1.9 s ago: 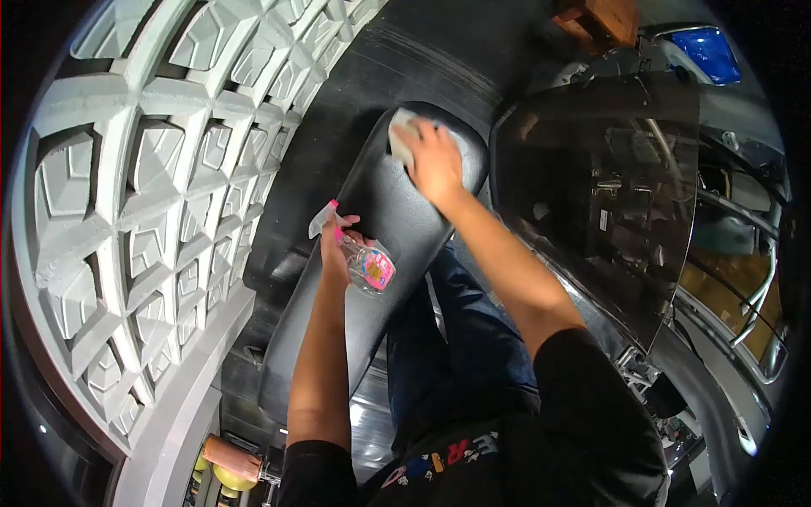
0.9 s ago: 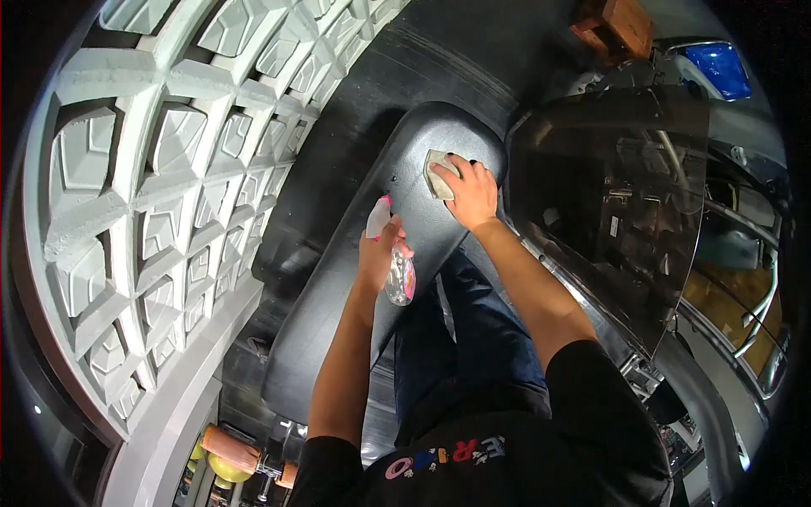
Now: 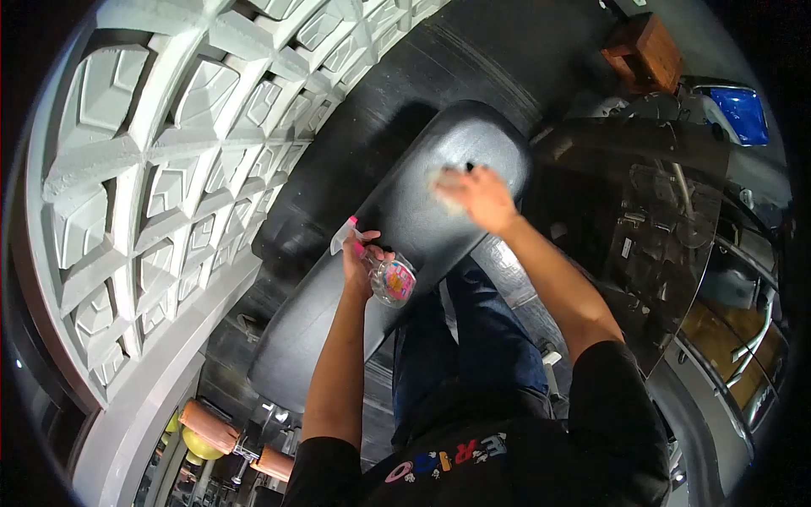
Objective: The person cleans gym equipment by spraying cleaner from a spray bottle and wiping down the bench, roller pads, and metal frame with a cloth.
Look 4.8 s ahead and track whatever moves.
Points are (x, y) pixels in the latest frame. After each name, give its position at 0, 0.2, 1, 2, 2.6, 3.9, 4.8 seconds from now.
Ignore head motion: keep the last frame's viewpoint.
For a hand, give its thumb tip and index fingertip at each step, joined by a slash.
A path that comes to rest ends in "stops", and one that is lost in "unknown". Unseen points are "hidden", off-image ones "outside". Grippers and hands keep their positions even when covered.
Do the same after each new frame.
clear spray bottle with pink nozzle: (380, 267) (380, 267) (382, 268) (383, 268) (382, 269) (387, 287) (377, 317)
beige cleaning cloth: (449, 189) (433, 133) (415, 224) (448, 217) (442, 241) (442, 204) (440, 199)
left hand: (347, 230)/(376, 235) (347, 230)/(376, 236) (347, 230)/(376, 235) (348, 230)/(376, 234) (347, 228)/(374, 233) (380, 250)/(376, 234) (363, 283)/(378, 281)
right hand: (466, 197)/(439, 188) (445, 150)/(427, 124) (434, 233)/(410, 219) (464, 231)/(443, 213) (457, 248)/(439, 232) (455, 221)/(432, 198) (450, 217)/(433, 190)

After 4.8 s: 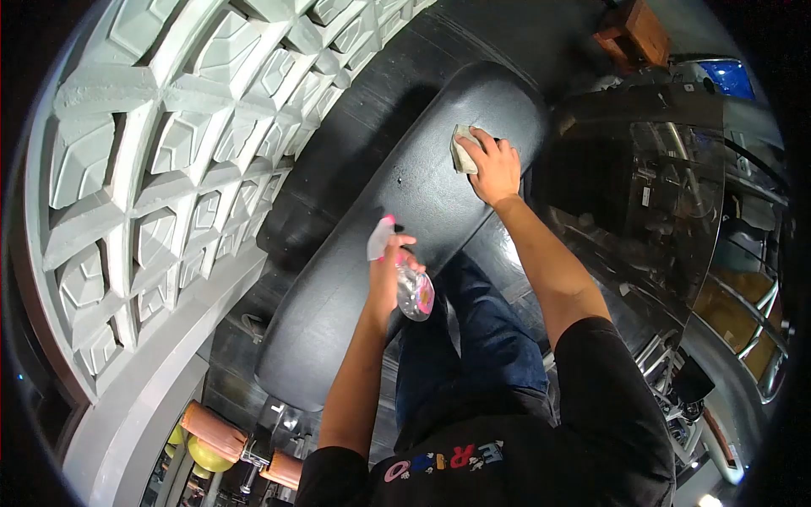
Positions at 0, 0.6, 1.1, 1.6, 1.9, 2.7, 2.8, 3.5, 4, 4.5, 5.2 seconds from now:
clear spray bottle with pink nozzle: (407, 276) (361, 286) (362, 284) (361, 286) (360, 285) (361, 287) (361, 286) (382, 296) (443, 297) (449, 296) (368, 305)
beige cleaning cloth: (465, 150) (414, 165) (388, 157) (449, 117) (368, 251) (468, 222) (505, 144) (483, 296) (498, 294) (501, 298) (442, 272)
left hand: (391, 237)/(406, 237) (312, 260)/(345, 255) (316, 255)/(347, 253) (315, 258)/(346, 253) (316, 256)/(347, 253) (316, 256)/(346, 253) (317, 257)/(345, 254) (356, 261)/(376, 261) (462, 266)/(454, 281) (468, 264)/(459, 281) (315, 280)/(353, 276)
right hand: (476, 169)/(459, 139) (428, 187)/(411, 162) (402, 168)/(384, 152) (463, 129)/(441, 105) (384, 256)/(360, 253) (483, 218)/(456, 215) (520, 157)/(498, 136) (497, 308)/(478, 288) (505, 302)/(498, 282) (509, 305)/(501, 285) (457, 278)/(434, 270)

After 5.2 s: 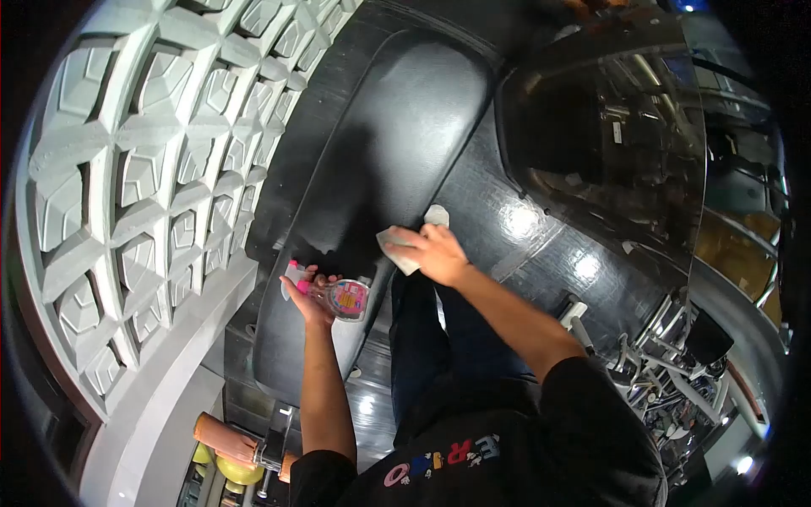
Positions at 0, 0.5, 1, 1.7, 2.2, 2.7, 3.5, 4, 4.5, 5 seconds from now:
beige cleaning cloth: (399, 250) (361, 242) (435, 114) (412, 105) (463, 94) (435, 163) (465, 118) (401, 254) (427, 233) (456, 271)
left hand: (278, 277)/(314, 268) (276, 280)/(315, 265) (276, 281)/(317, 265) (277, 281)/(317, 265) (278, 280)/(316, 265) (279, 279)/(317, 264) (283, 276)/(318, 267) (281, 274)/(318, 265) (281, 274)/(317, 266) (311, 278)/(336, 274)
right hand: (417, 254)/(391, 249) (379, 251)/(356, 237) (447, 134)/(433, 101) (426, 129)/(406, 100) (479, 118)/(450, 89) (456, 178)/(426, 156) (474, 141)/(467, 109) (416, 271)/(399, 241) (439, 241)/(430, 216) (460, 261)/(452, 257)

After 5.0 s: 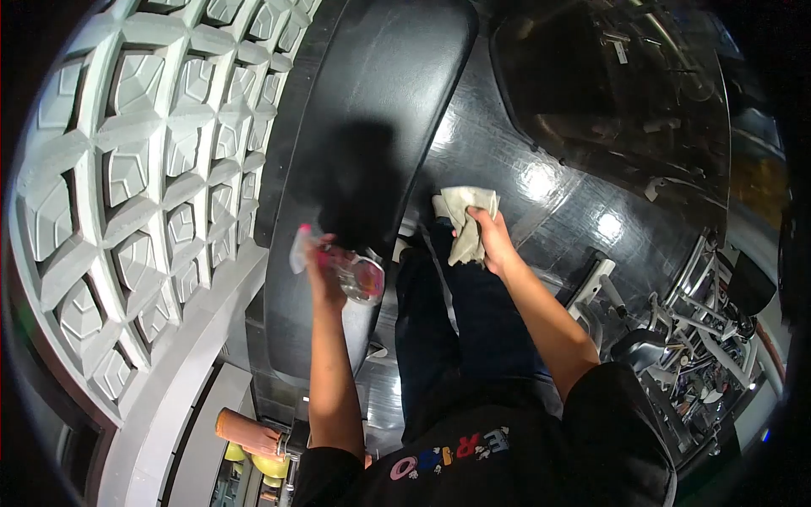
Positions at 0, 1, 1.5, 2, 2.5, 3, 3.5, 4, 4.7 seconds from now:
clear spray bottle with pink nozzle: (346, 269) (370, 304) (343, 310) (322, 319) (346, 329) stops
beige cleaning cloth: (466, 221) (429, 275) (422, 278) (416, 227) (379, 247) (372, 270) (349, 272) (324, 171) (280, 207)
left hand: (304, 246)/(332, 239) (374, 275)/(379, 288) (328, 280)/(340, 288) (291, 306)/(314, 304) (327, 306)/(342, 302) (313, 294)/(336, 296) stops
right hand: (468, 208)/(460, 206) (429, 269)/(423, 265) (422, 273)/(417, 268) (421, 231)/(413, 210) (397, 246)/(370, 243) (385, 260)/(368, 263) (359, 268)/(336, 271) (345, 185)/(322, 171) (288, 207)/(273, 201)

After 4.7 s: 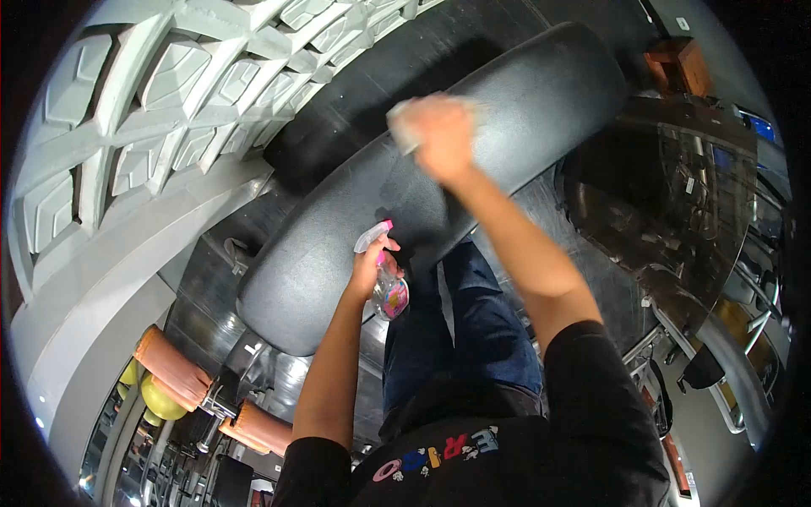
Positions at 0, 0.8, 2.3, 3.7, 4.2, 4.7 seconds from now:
clear spray bottle with pink nozzle: (387, 279) (387, 280) (379, 302) (385, 334) stops
beige cleaning cloth: (416, 124) (431, 224) (464, 223) stops
left hand: (381, 235)/(393, 247) (382, 236)/(390, 232) (351, 263)/(365, 266) (397, 318)/(389, 330) (409, 324)/(398, 333) (387, 318)/(394, 312)
right hand: (424, 130)/(413, 114) (442, 230)/(414, 215) (466, 235)/(445, 226) stops

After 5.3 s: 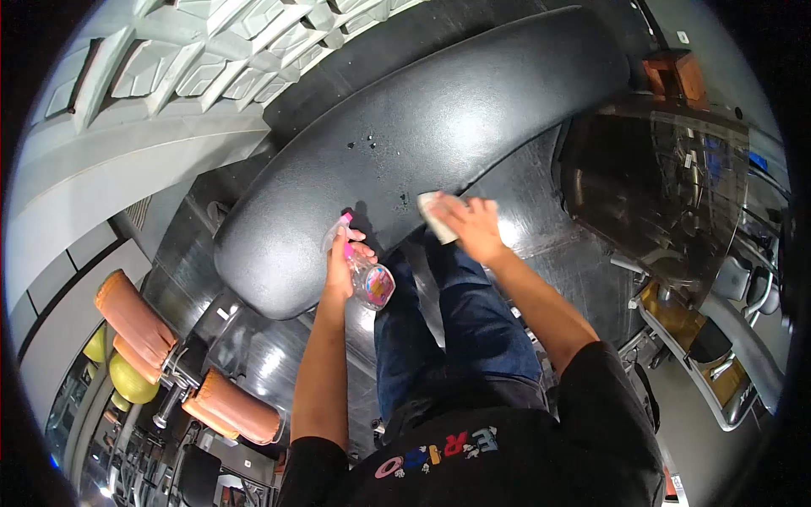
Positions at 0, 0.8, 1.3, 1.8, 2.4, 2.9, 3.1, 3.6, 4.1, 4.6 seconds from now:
beige cleaning cloth: (438, 217) (425, 179) (432, 165) (466, 132) (430, 119) (421, 123) (353, 135) (386, 102) (441, 76) (435, 58)
right hand: (461, 224)/(435, 202) (445, 203)/(428, 171) (445, 182)/(428, 155) (476, 146)/(462, 116) (439, 132)/(425, 113) (429, 131)/(412, 116) (378, 141)/(357, 128) (399, 115)/(388, 101) (444, 93)/(431, 71) (446, 71)/(434, 51)

